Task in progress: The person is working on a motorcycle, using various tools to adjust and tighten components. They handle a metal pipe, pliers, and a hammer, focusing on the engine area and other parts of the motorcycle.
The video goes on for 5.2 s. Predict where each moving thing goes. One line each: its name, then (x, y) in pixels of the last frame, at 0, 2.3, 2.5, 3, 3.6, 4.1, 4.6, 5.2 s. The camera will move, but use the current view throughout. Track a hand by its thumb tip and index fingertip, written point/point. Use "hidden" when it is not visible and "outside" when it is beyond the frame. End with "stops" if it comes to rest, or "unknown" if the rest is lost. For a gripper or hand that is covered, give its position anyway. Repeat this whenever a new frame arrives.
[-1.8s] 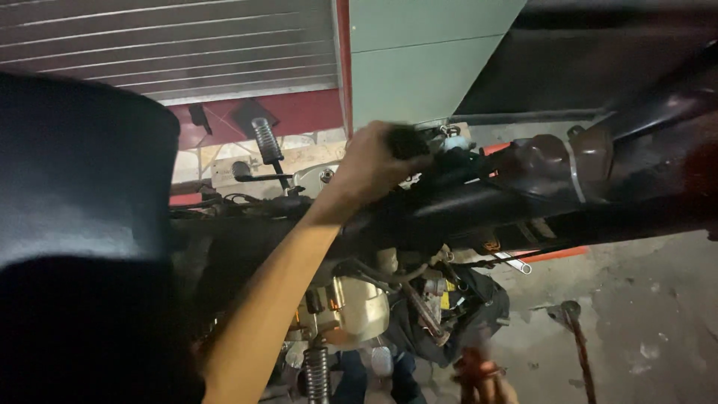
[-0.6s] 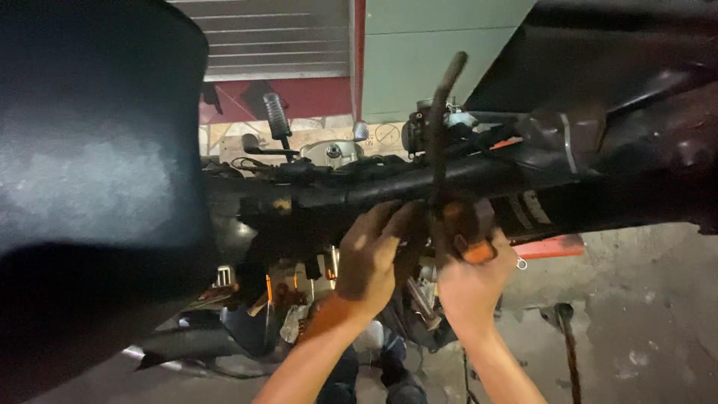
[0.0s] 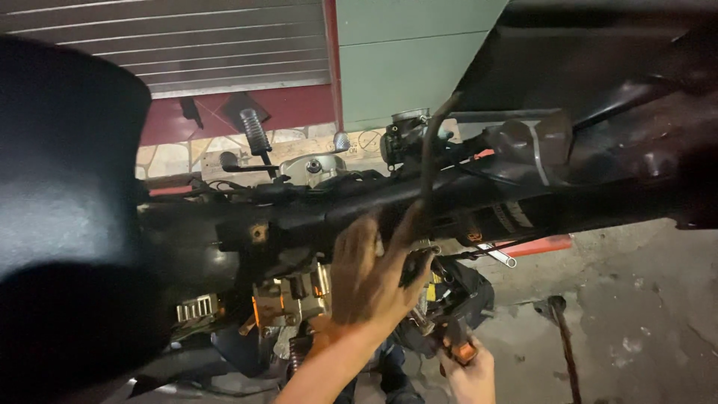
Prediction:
yellow-handled screwdriver: hidden hidden hidden hidden (399, 347) (399, 347) (415, 337) (419, 368)
orange-handled pliers: (461, 346) hidden hidden hidden hidden (344, 274) stops
bent black hose with metal fitting: (429, 157) (350, 147) stops
right hand: (442, 351)/(447, 333) (369, 290)/(393, 278) (367, 310)/(369, 283) (413, 328)/(410, 314) (446, 402)/outside (438, 384)/(434, 378) (416, 366)/(398, 350) (401, 359)/(398, 346)

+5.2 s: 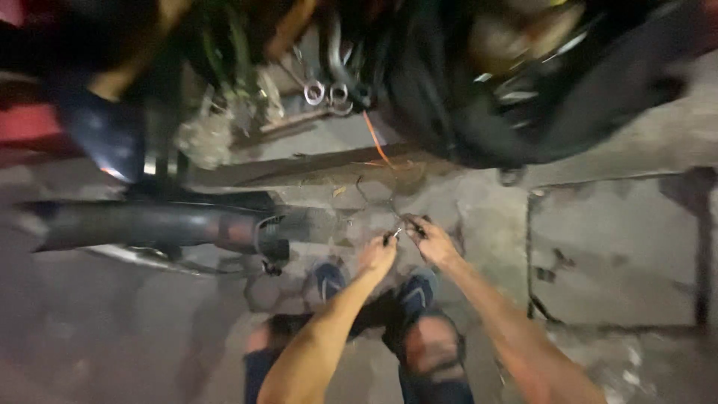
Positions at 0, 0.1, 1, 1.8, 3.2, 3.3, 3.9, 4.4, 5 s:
yellow-handled screwdriver: (415, 228) (420, 252) hidden hidden hidden hidden hidden hidden hidden
steel screwdriver shaft: (396, 232) (398, 231) outside hidden hidden hidden hidden hidden hidden
left hand: (393, 237)/(387, 235) (398, 230)/(390, 229) outside unknown
right hand: (409, 232)/(409, 216) (408, 233)/(409, 219) outside/(530, 354) outside/(486, 317) unknown

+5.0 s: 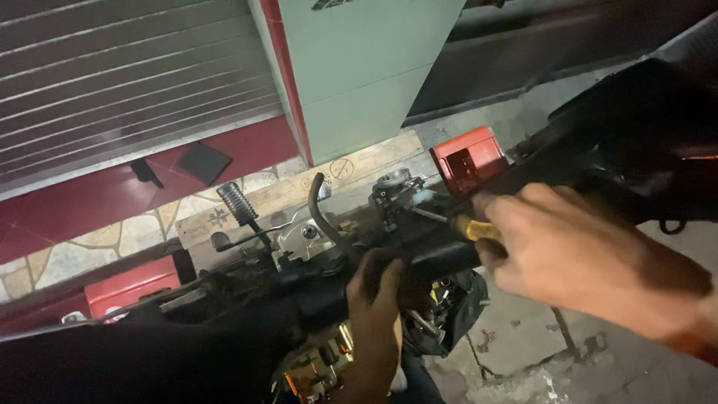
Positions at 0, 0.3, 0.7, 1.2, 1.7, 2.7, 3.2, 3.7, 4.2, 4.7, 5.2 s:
yellow-handled screwdriver: (476, 229) (461, 218) (488, 215) (525, 210) (484, 225) (494, 210) (467, 212) (463, 207) (487, 215) (502, 190) (503, 211)
steel screwdriver shaft: (430, 214) (437, 213) hidden hidden hidden hidden hidden (449, 189) (440, 217) hidden hidden
metal carburetor: (398, 195) (398, 195) (398, 195) (398, 195) (419, 199) (427, 209) (410, 202) (413, 195) (410, 201) (424, 202) (415, 198)
left hand: (398, 263)/(405, 255) (469, 288)/(457, 250) (456, 244)/(464, 188) (496, 212)/(468, 195) (432, 237)/(441, 235) (436, 221)/(455, 201) (411, 226)/(420, 215) (419, 224)/(433, 206) (415, 226)/(431, 208) (421, 212)/(428, 208) (398, 210)/(398, 210)
right hand: (500, 258)/(498, 227) (514, 253)/(483, 215) (510, 242)/(474, 202) (533, 262)/(496, 207) (554, 256)/(497, 219) (504, 225)/(516, 177) (487, 233)/(475, 179) (490, 234)/(468, 197) (518, 235)/(494, 178) (479, 207)/(480, 149) (488, 240)/(484, 203)

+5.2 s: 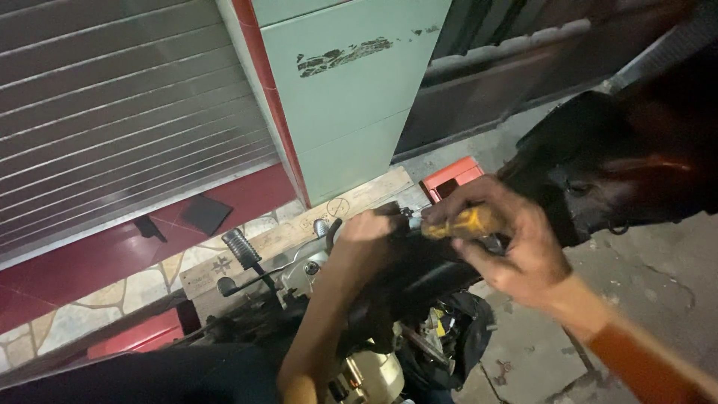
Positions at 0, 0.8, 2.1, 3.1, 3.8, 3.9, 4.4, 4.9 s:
yellow-handled screwdriver: (462, 224) (459, 208) (533, 223) (479, 195) (482, 195) (481, 193) (483, 178) (480, 206)
metal carburetor: (398, 222) (401, 223) (411, 224) (408, 217) (411, 217) (411, 216) (409, 216) (418, 220)
left hand: (383, 234)/(383, 235) (396, 249)/(406, 232) (401, 245)/(415, 205) (414, 224)/(432, 208) (411, 219)/(431, 208) (412, 219)/(433, 206) (409, 222)/(441, 207) (422, 224)/(443, 218)
right hand: (455, 251)/(444, 220) (435, 242)/(433, 216) (481, 224)/(477, 213) (449, 220)/(454, 214) (449, 217)/(458, 209) (448, 217)/(454, 207) (456, 186)/(474, 162) (483, 209)/(492, 170)

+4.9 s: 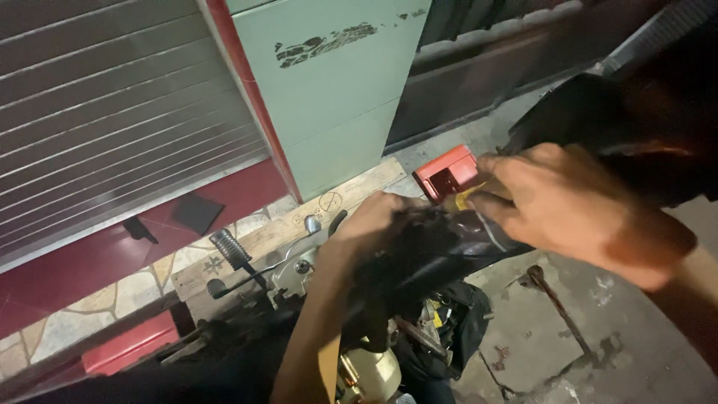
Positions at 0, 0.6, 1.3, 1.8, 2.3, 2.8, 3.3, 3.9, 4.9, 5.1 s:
yellow-handled screwdriver: (467, 198) (465, 198) (460, 186) (474, 191) (472, 190) (516, 174) (501, 158) (508, 151) (501, 155) (506, 159)
metal carburetor: (406, 213) (409, 213) (406, 202) (408, 202) (411, 200) (403, 197) (377, 201) (381, 201) stops
left hand: (411, 218)/(431, 210) (414, 220)/(437, 203) (411, 213)/(435, 197) (401, 211)/(424, 197) (410, 197)/(412, 197) (408, 192)/(409, 190) (373, 227)/(393, 203) (382, 228)/(395, 203) (390, 232)/(399, 205) (391, 233)/(400, 204)
right hand: (470, 201)/(478, 160) (502, 192)/(453, 167) (479, 208)/(463, 152) (481, 205)/(457, 153) (494, 189)/(471, 150) (450, 213)/(456, 209) (438, 211)/(444, 210) (428, 200)/(422, 198) (416, 193)/(412, 192) (423, 207)/(421, 205)

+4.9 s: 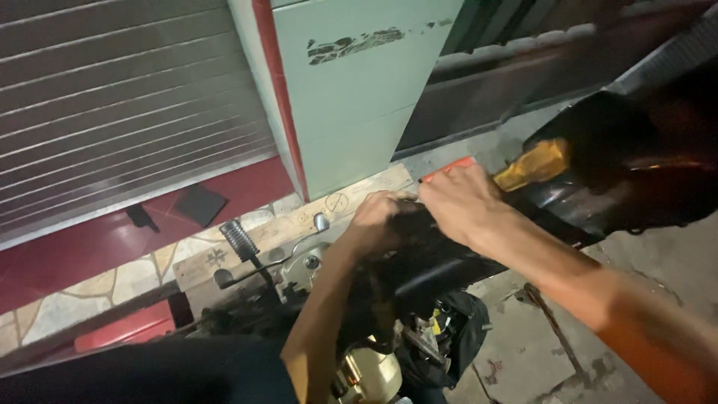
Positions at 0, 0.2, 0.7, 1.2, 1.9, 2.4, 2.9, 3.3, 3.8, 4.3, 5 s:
yellow-handled screwdriver: (530, 167) (532, 172) (535, 175) (526, 172) (541, 168) (534, 163) (549, 177) (552, 188) (538, 180) (531, 169) (567, 135)
metal carburetor: (404, 210) (404, 209) (406, 204) (402, 213) (408, 221) (411, 217) (415, 219) (412, 218) stops
left hand: (409, 236)/(420, 210) (410, 237)/(421, 208) (403, 233)/(417, 203) (397, 244)/(407, 224) (396, 243)/(400, 226) (396, 240)/(411, 210) (401, 242)/(412, 218) stops
right hand: (440, 199)/(436, 197) (445, 214)/(443, 211) (445, 214)/(438, 207) (433, 215)/(421, 206) (452, 207)/(442, 203) (446, 200)/(437, 200) (457, 210)/(442, 199) (458, 209)/(443, 198) (441, 206)/(441, 206) (436, 204)/(437, 201) (436, 210)/(431, 201)

